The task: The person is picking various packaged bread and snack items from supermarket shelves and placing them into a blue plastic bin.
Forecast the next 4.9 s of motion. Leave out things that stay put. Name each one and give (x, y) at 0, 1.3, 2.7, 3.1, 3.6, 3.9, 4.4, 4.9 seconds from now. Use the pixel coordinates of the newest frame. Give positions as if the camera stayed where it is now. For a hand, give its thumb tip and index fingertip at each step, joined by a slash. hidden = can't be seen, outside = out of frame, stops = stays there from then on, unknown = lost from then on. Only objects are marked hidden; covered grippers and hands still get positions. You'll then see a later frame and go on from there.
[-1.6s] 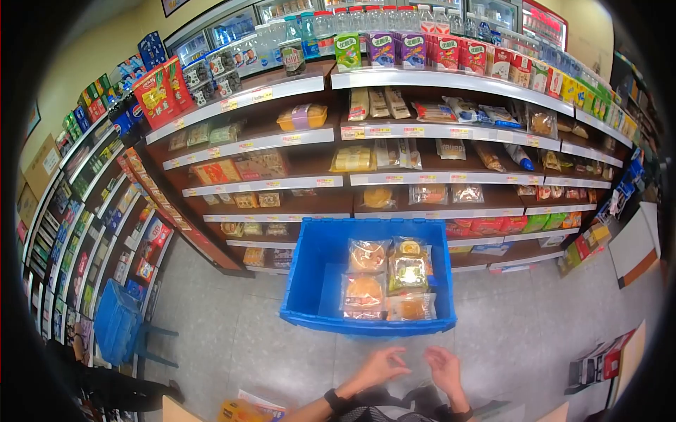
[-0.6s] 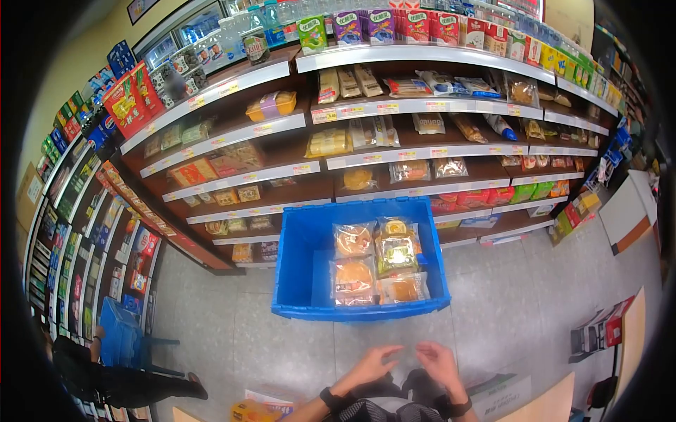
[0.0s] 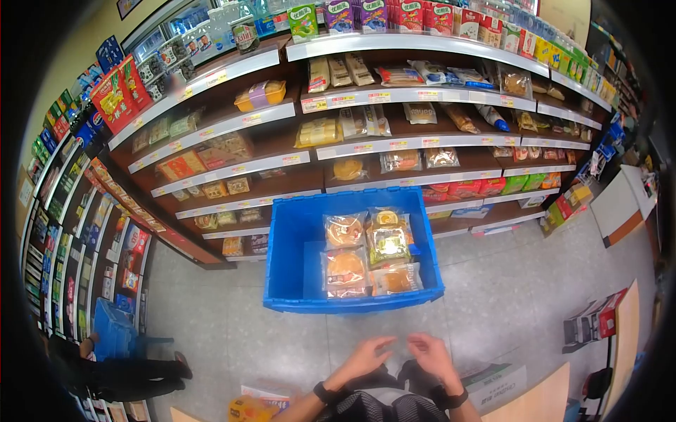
long bread in clear and white wrapper: (376, 120) (376, 120) (376, 120) (376, 120) (376, 120) (376, 120) (385, 127) (401, 207)
left hand: (391, 351)/(395, 335) (403, 349)/(406, 334) (443, 327)/(443, 313) (419, 267)/(419, 258) (385, 184)/(382, 179) (379, 146)/(376, 146) (383, 150)/(383, 154) (411, 224)/(400, 218)
right hand: (410, 344)/(411, 334) (422, 338)/(422, 330) (465, 312)/(462, 306) (440, 260)/(439, 255) (407, 185)/(407, 183) (391, 127)/(399, 129) (397, 133)/(397, 132) (424, 237)/(420, 225)

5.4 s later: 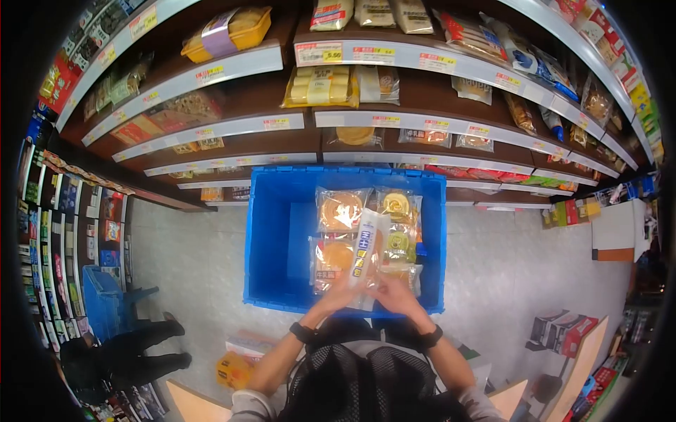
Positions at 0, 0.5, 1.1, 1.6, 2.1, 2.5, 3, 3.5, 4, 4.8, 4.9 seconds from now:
long bread in clear and white wrapper: (365, 256) (357, 234) (358, 230) stops
left hand: (365, 281)/(364, 264) (360, 259)/(358, 249) (358, 256)/(356, 243) (351, 274)/(349, 259) (360, 304)/(363, 291) (408, 321)/(408, 308) (487, 333)/(491, 321) (540, 254)/(541, 247) (569, 183)/(567, 178) (598, 107)/(591, 93) (611, 111)/(602, 95)
right hand: (369, 291)/(372, 275) (360, 260)/(363, 248) (366, 266)/(373, 246) (389, 279)/(392, 267) (410, 297)/(411, 287) (458, 323)/(458, 311) (510, 312)/(509, 303) (558, 263)/(555, 260) (584, 206)/(581, 201) (607, 127)/(608, 113) (609, 128)/(612, 114)

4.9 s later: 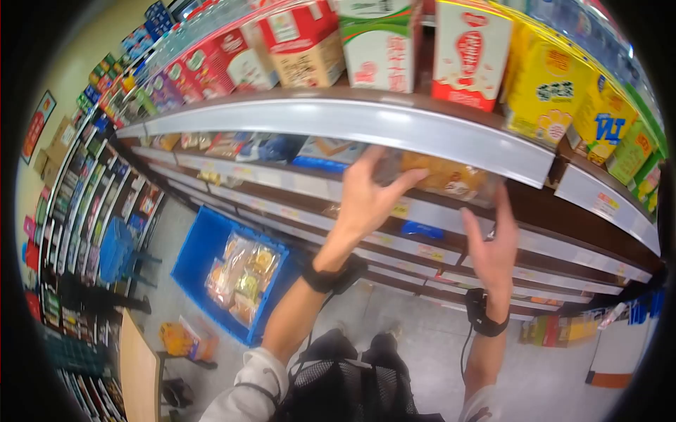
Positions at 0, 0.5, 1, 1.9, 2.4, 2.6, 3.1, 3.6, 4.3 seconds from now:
oval golden bun in clear wrapper: (444, 176) (370, 296) (279, 353) (233, 355) (227, 312) (234, 311) (247, 312) stops
left hand: (423, 170)/(402, 143) (331, 310)/(325, 263) (262, 347)/(267, 327) (218, 355)/(220, 335) (214, 311)/(218, 298) (220, 308)/(225, 298) (233, 310)/(236, 298) (226, 306)/(229, 300) (222, 311)/(225, 305)
right hand: (466, 210)/(496, 178) (396, 337)/(417, 316) (282, 374)/(303, 369) (230, 371)/(248, 367) (217, 320)/(238, 321) (224, 317)/(246, 322) (233, 317)/(256, 320) (237, 319)/(256, 323) (231, 323)/(241, 321)

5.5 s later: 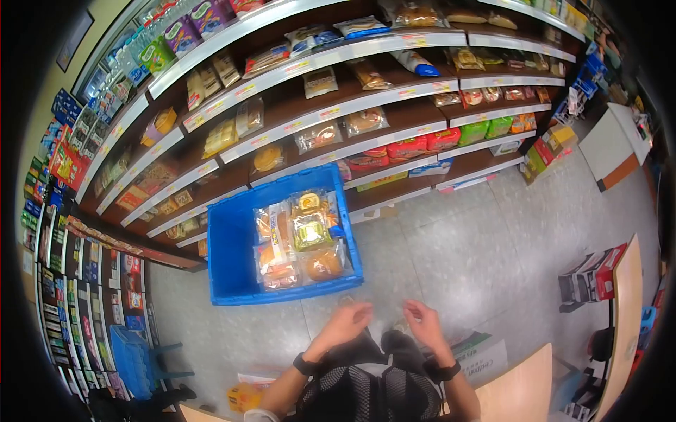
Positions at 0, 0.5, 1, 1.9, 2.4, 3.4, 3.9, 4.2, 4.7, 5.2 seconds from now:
round flat bread in clear wrapper with red label: (318, 137) (318, 137) (318, 137) (318, 137) hidden hidden hidden (337, 138) (417, 226) (389, 253)
left hand: (369, 316)/(370, 304) (403, 317)/(405, 304) (412, 260)/(411, 253) (388, 203)/(386, 198) (377, 175)/(371, 173) (301, 158)/(298, 154) (303, 152)/(300, 151) (319, 146)/(316, 146) (401, 231)/(396, 228) (366, 264)/(363, 257)
right hand: (407, 309)/(407, 298) (439, 310)/(439, 301) (446, 261)/(445, 254) (426, 189)/(424, 186) (419, 161)/(414, 161) (343, 140)/(341, 138) (332, 138)/(332, 136) (349, 140)/(357, 127) (435, 232)/(439, 215) (416, 264)/(416, 243)

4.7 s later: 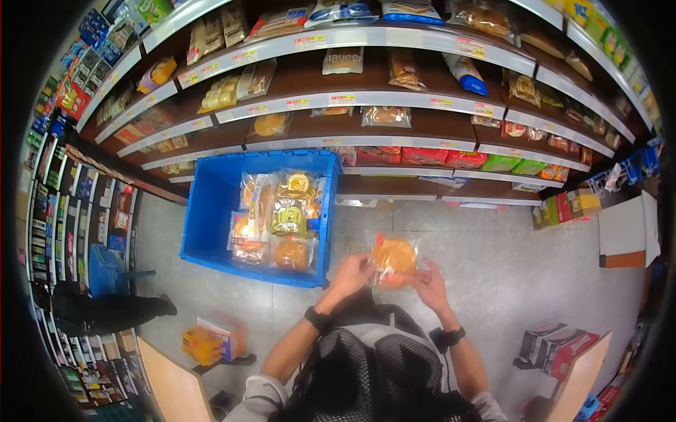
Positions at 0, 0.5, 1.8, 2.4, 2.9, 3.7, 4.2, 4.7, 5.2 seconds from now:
round flat bread in clear wrapper with red label: (394, 261) (353, 279) (286, 210) (288, 211) stops
left hand: (374, 262)/(371, 255) (327, 281)/(327, 270) (268, 222)/(273, 209) (265, 224)/(268, 208) (277, 247)/(275, 224) (388, 313)/(394, 300) (464, 296)/(470, 285) (455, 298)/(459, 287) (418, 332)/(421, 320)
right hand: (410, 273)/(424, 254) (375, 301)/(385, 279) (292, 227)/(303, 214) (296, 234)/(306, 221) (319, 264)/(324, 253) (431, 315)/(434, 305) (486, 318)/(487, 311) (480, 304)/(478, 298) (459, 327)/(456, 320)

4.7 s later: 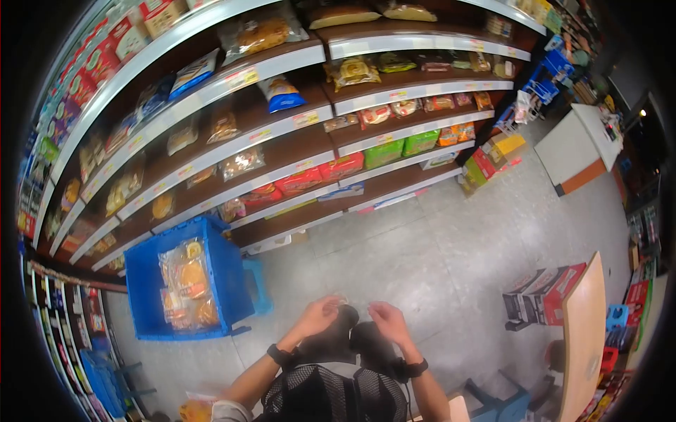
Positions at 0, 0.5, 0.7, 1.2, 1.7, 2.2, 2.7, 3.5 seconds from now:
left hand: (337, 311)/(340, 299) (315, 353)/(316, 341) (306, 347)/(307, 334) (283, 315)/(284, 301) (298, 301)/(301, 288) (346, 268)/(347, 257) (346, 268)/(347, 260) (334, 284)/(335, 280)
right hand: (373, 309)/(371, 303) (357, 338)/(354, 332) (354, 333)/(351, 327) (334, 303)/(335, 296) (352, 291)/(352, 283) (403, 248)/(400, 242) (440, 268)/(443, 269) (431, 274)/(429, 278)

